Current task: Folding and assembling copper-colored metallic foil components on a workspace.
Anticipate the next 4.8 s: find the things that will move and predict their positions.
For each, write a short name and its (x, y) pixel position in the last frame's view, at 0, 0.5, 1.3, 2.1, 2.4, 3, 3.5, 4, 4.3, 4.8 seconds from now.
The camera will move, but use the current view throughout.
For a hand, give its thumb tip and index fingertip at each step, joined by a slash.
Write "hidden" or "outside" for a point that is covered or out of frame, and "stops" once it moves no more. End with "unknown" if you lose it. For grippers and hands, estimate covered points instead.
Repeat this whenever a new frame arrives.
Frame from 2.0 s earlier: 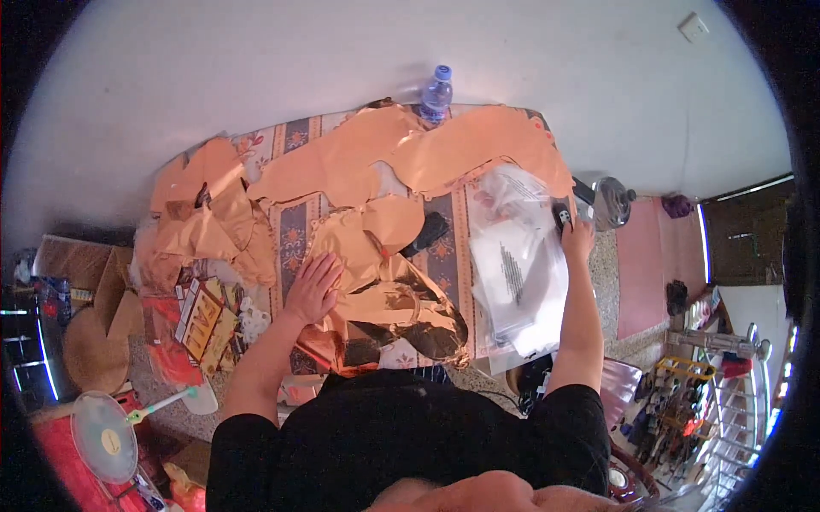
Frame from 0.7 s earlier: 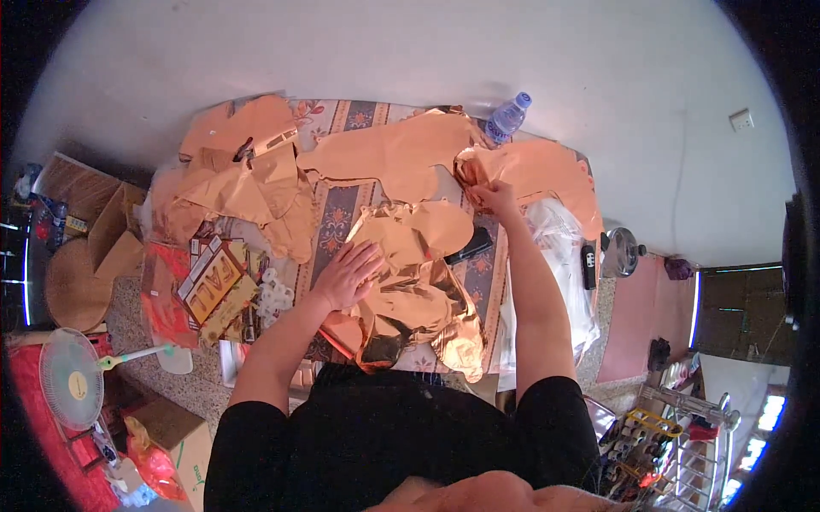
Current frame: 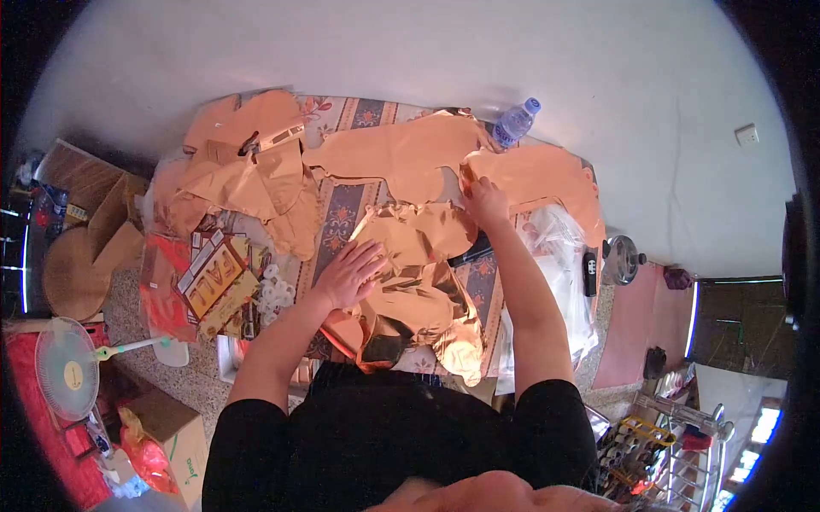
copper foil balloon piece: (525, 177) (524, 177) (524, 175) (524, 175) (521, 177) (513, 178) (504, 175) (503, 178) (515, 178) (664, 148)
right hand: (464, 194)/(472, 190) (474, 188)/(481, 191) (473, 177)/(479, 181) (467, 170)/(475, 170) (480, 162)/(481, 163) (487, 188)/(492, 190) (486, 200)/(486, 197) (515, 188)/(515, 185) (565, 173)/(562, 168) (723, 154)/(717, 146)

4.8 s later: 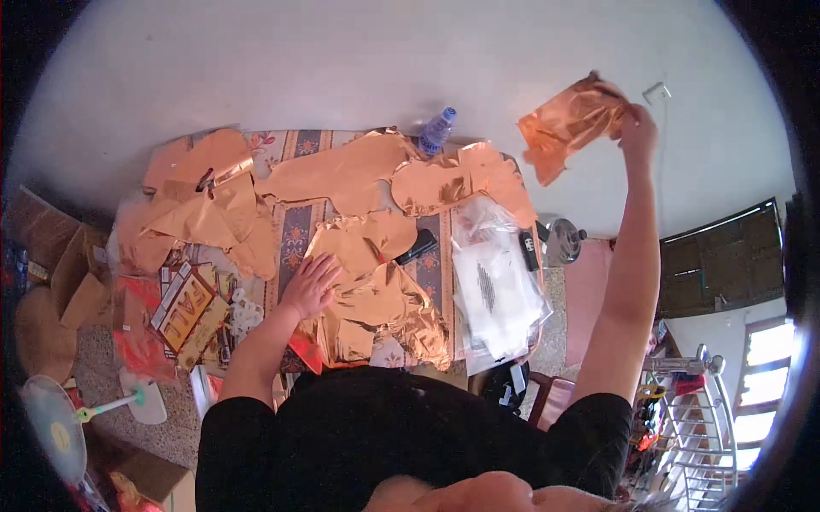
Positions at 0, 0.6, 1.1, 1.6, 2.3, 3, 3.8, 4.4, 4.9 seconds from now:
large copper foil balloon stack: (366, 292) (366, 292) (366, 292) (366, 292) (366, 292) (366, 292) (316, 295) stops
copper foil balloon piece: (570, 124) (414, 217) (392, 278) (385, 278) (385, 278) (381, 280) (376, 283) stops
black rectangular case: (419, 246) hidden hidden hidden (432, 248) (438, 253) stops
left hand: (332, 290)/(341, 267) (333, 289)/(341, 266) (333, 290)/(341, 264) (333, 291)/(342, 265) (333, 290)/(341, 265) (331, 286)/(335, 256) (317, 344)/(321, 322) (315, 351)/(314, 317) (328, 341)/(332, 315)
right hand: (625, 113)/(618, 110) (457, 265)/(445, 247) (387, 365)/(367, 353) (431, 271)/(430, 246) (440, 263)/(444, 244) unknown

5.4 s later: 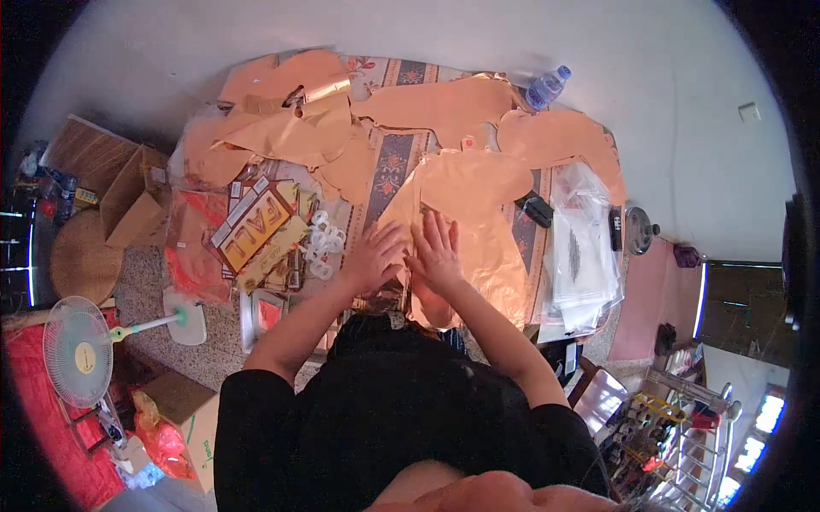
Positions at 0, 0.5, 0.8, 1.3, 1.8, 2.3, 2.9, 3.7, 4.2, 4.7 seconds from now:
large copper foil balloon stack: (398, 215) (397, 214) (397, 214) (399, 213) (401, 211) (397, 212) (400, 209) (406, 194) stops
left hand: (401, 268)/(406, 240) (399, 264)/(402, 239) (410, 266)/(417, 239) (411, 266)/(415, 236) (415, 270)/(415, 236) (414, 273)/(414, 239) (413, 271)/(414, 239) (415, 239)/(418, 212) (414, 238)/(417, 210) (421, 240)/(428, 212)
right hand: (407, 255)/(415, 222) (410, 253)/(417, 218) (425, 259)/(434, 225) (416, 264)/(426, 232) (427, 271)/(442, 238) (425, 269)/(440, 237) (423, 266)/(438, 232) (450, 264)/(465, 237) (457, 267)/(467, 241) (456, 268)/(468, 241)

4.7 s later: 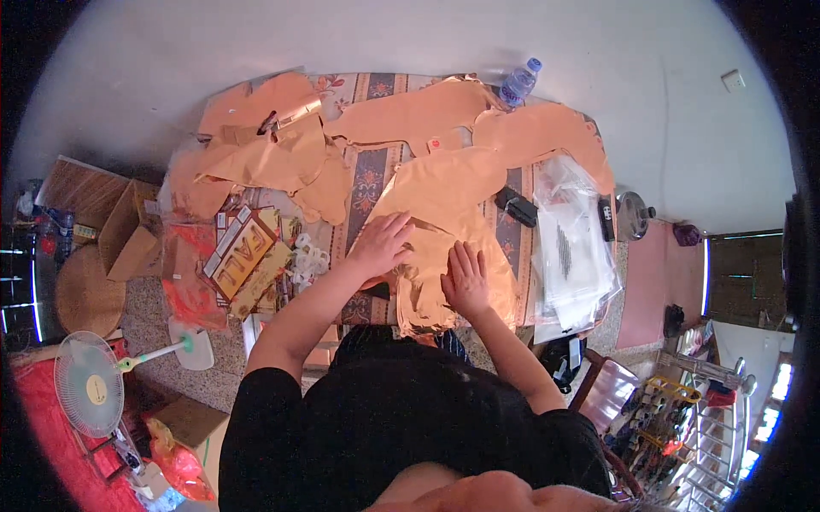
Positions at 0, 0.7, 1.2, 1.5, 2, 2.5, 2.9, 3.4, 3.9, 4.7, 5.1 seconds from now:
large copper foil balloon stack: (386, 207) (378, 213) (376, 228) (377, 226) (377, 223) stops
black rectangular case: (518, 206) (518, 206) (518, 206) (518, 206) (518, 206) (518, 206) (518, 206) (517, 181) (527, 195) stops
left hand: (407, 252)/(411, 224) (408, 256)/(410, 224) (396, 286)/(401, 254) (400, 287)/(401, 249) (400, 269)/(406, 247) (447, 230)/(452, 204) (446, 233)/(451, 206) stops
right hand: (445, 277)/(454, 248) (437, 285)/(452, 248) (436, 287)/(451, 250) (434, 287)/(453, 249) (432, 288)/(451, 251) (429, 290)/(450, 252) (461, 262)/(472, 236) (507, 197)/(503, 189) (481, 185)/(483, 170) (490, 252)/(501, 250) (487, 266)/(498, 253)

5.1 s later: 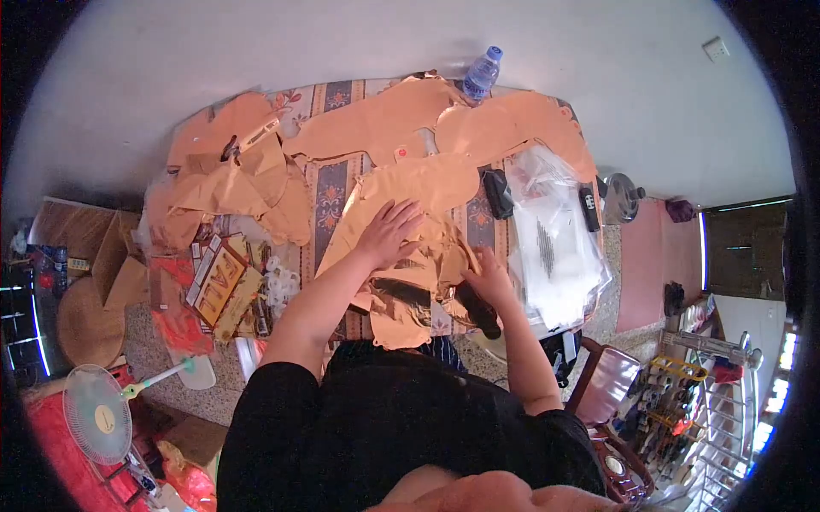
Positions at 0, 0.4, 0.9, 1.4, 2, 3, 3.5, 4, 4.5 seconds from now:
large copper foil balloon stack: (348, 233) (352, 232) (354, 233) (351, 237) (350, 237) (365, 241) (382, 255) (383, 258) (373, 252)
copper foil balloon piece: (414, 246) (407, 244) (401, 251) (398, 259) (397, 257) (396, 250) (395, 249) (393, 252) (386, 248)
left hand: (417, 243)/(424, 213) (414, 243)/(425, 213) (412, 238)/(423, 212) (412, 237)/(419, 218) (403, 232)/(414, 216) (417, 199)/(427, 186) (418, 207)/(424, 181) (418, 204)/(423, 178) (344, 264)/(334, 249)
right hand: (464, 270)/(475, 255) (404, 282)/(405, 242) (421, 236)/(434, 204) (419, 261)/(429, 226) (402, 274)/(417, 236) (396, 271)/(410, 237) (394, 288)/(385, 264) (392, 309)/(383, 278) (395, 308)/(386, 276)

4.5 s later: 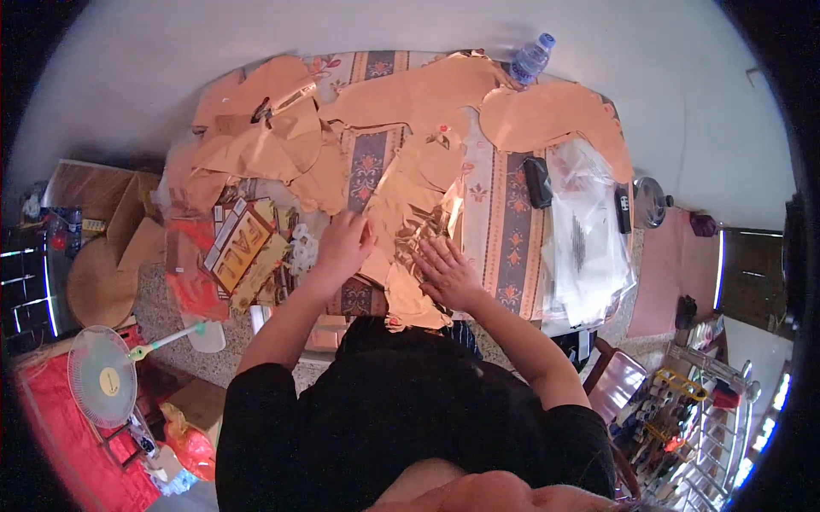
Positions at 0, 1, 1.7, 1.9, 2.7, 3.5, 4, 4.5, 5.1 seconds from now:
large copper foil balloon stack: (404, 228) (398, 227) (397, 230) (398, 230) (398, 233) (399, 236) (398, 237) (428, 233) (426, 232)
left hand: (373, 237)/(365, 221) (362, 288)/(361, 277) (413, 298)/(419, 266) (415, 299)/(421, 267) (440, 312)/(457, 286) (347, 307)/(332, 294) (351, 301)/(341, 286) (440, 310)/(439, 302) (409, 258)/(409, 220)
right hand: (421, 286)/(415, 253) (428, 284)/(419, 248) (444, 242)/(445, 206) (442, 244)/(442, 207) (444, 245)/(442, 206) (437, 252)/(441, 207) unknown

